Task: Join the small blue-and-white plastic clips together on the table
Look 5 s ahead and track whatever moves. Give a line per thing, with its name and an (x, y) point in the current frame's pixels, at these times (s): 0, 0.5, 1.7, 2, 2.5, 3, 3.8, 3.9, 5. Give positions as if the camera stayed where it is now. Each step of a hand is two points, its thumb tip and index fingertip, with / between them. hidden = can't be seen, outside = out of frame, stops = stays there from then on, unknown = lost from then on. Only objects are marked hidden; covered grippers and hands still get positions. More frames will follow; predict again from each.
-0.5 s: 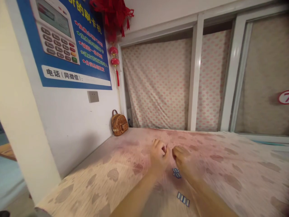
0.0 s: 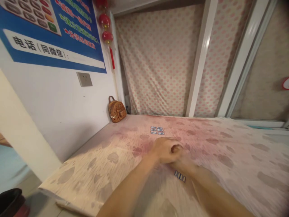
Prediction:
left hand: (184, 152)/(184, 151) (171, 136)/(166, 145) (168, 132)/(173, 132) (170, 133)/(179, 136) (183, 144)/(176, 131) (183, 150)/(179, 150) (184, 147)/(173, 153) (182, 144)/(175, 150) unknown
right hand: (164, 148)/(160, 148) (162, 153)/(161, 156) (160, 150)/(159, 135) (166, 146)/(161, 132) (166, 147)/(163, 134) (169, 146)/(164, 139) (168, 145)/(163, 135) (168, 145)/(163, 133) outside/(120, 190)

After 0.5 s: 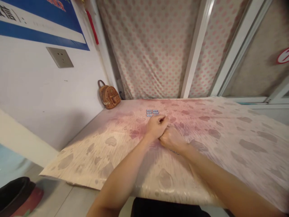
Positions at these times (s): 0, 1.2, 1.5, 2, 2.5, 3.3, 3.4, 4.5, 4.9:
left hand: (168, 116)/(162, 125) (164, 112)/(169, 112) (166, 113)/(176, 115) (178, 122)/(173, 111) (178, 127)/(174, 128) (179, 125)/(169, 132) (178, 123)/(171, 129) unknown
right hand: (159, 132)/(158, 136) (156, 130)/(156, 116) (162, 126)/(157, 113) (163, 127)/(159, 114) (165, 126)/(160, 120) (164, 125)/(159, 116) (164, 125)/(159, 114) (134, 202)/(118, 170) (162, 139)/(152, 128)

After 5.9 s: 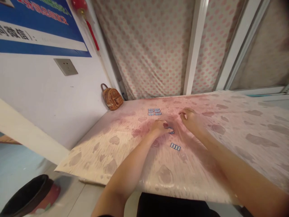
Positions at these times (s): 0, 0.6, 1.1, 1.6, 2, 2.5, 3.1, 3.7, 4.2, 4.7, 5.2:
small blue-and-white clip bunch: (171, 131) (171, 129) (172, 129) (171, 129) (170, 119) (172, 117) (171, 117) (172, 117) (172, 117) (166, 115) (163, 115)
left hand: (172, 130)/(168, 127) (171, 132)/(170, 129) (171, 132)/(169, 129) (169, 129)/(170, 126) (168, 119)/(167, 120) (164, 117)/(164, 117) (166, 117)/(166, 117) (169, 117)/(168, 117) (169, 116)/(168, 117) (161, 115)/(161, 116) (158, 114)/(158, 116)
right hand: (182, 114)/(179, 116) (178, 117)/(175, 119) (178, 117)/(177, 121) (177, 118)/(175, 121) (172, 120)/(171, 121) (176, 117)/(177, 119) (174, 118)/(176, 119) (174, 118)/(176, 119) (174, 117)/(174, 120) (172, 130)/(174, 131) (176, 148)/(170, 145)

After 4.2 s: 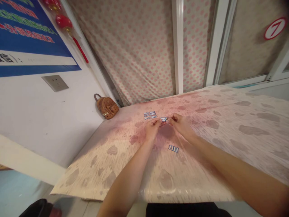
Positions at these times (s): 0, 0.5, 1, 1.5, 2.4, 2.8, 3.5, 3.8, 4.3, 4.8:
blue-and-white clip strip: (173, 148) (173, 148) (171, 147) (170, 148) (167, 119) (168, 118) (165, 119) stops
small blue-and-white clip bunch: (164, 119) (159, 119) (155, 118) (156, 118) (159, 119) (164, 120) stops
left hand: (163, 118)/(163, 119) (156, 118)/(157, 119) (153, 118)/(154, 119) (154, 118)/(154, 119) (156, 118)/(157, 120) (162, 119)/(162, 119) (160, 118)/(161, 119) (162, 118)/(161, 119) (164, 119)/(163, 121) (163, 119)/(163, 122)
right hand: (169, 119)/(169, 121) (168, 131)/(170, 132) (174, 149)/(168, 148) (176, 150)/(174, 149) (168, 120)/(169, 121) (168, 118)/(168, 121) (167, 116)/(167, 121) (166, 119)/(168, 123) (166, 120)/(166, 119) (167, 121)/(162, 118)

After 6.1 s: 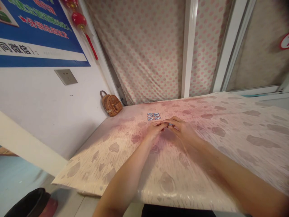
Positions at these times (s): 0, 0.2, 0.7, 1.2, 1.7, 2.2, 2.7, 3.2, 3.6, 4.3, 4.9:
blue-and-white clip strip: (171, 125) (170, 124) (169, 121) (169, 121) (169, 122) (170, 122) (170, 122) (166, 126) (154, 122) hidden hidden
small blue-and-white clip bunch: (169, 124) (169, 122) (167, 121) (168, 121) (168, 122) (168, 122) (169, 122) (165, 126) (153, 122) hidden hidden
left hand: (169, 123)/(168, 126) (169, 124)/(168, 126) (168, 121)/(166, 126) (167, 120)/(166, 124) (168, 122)/(167, 125) (167, 122)/(166, 124) (167, 122)/(167, 123) (162, 126)/(160, 127) (153, 122)/(149, 122) (156, 113)/(155, 112) (165, 137)/(166, 129)
right hand: (171, 126)/(163, 122) (170, 126)/(163, 121) (171, 123)/(170, 120) (172, 120)/(173, 123) (171, 121)/(172, 124) (170, 124)/(170, 120) (170, 125)/(166, 122) (171, 126)/(171, 128) (172, 126)/(170, 127) (176, 125)/(177, 130) (181, 126)/(183, 132)

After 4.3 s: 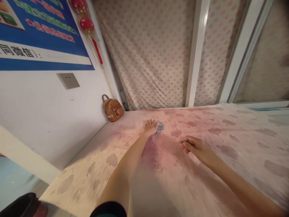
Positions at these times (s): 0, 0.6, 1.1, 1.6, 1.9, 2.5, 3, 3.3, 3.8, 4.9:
pile of blue-and-white clips: (158, 126) (161, 133) (160, 135) (158, 137) (160, 138) (158, 134) (161, 139) (163, 140) (160, 137) (165, 146)
left hand: (159, 123)/(157, 121) (169, 154)/(170, 143) (151, 140)/(149, 132) (169, 155)/(168, 144) (154, 137)/(150, 129) (173, 147)/(171, 135) (143, 149)/(137, 140) (157, 163)/(154, 148) (165, 134)/(164, 127) (165, 128)/(163, 124)
right hand: (183, 142)/(183, 147) (188, 144)/(189, 151) (187, 145)/(189, 152) (188, 146)/(189, 151) (187, 145)/(189, 152) (199, 136)/(199, 141) (208, 149)/(206, 155) (205, 146)/(204, 150) (211, 145)/(211, 149) (206, 151)/(204, 155)

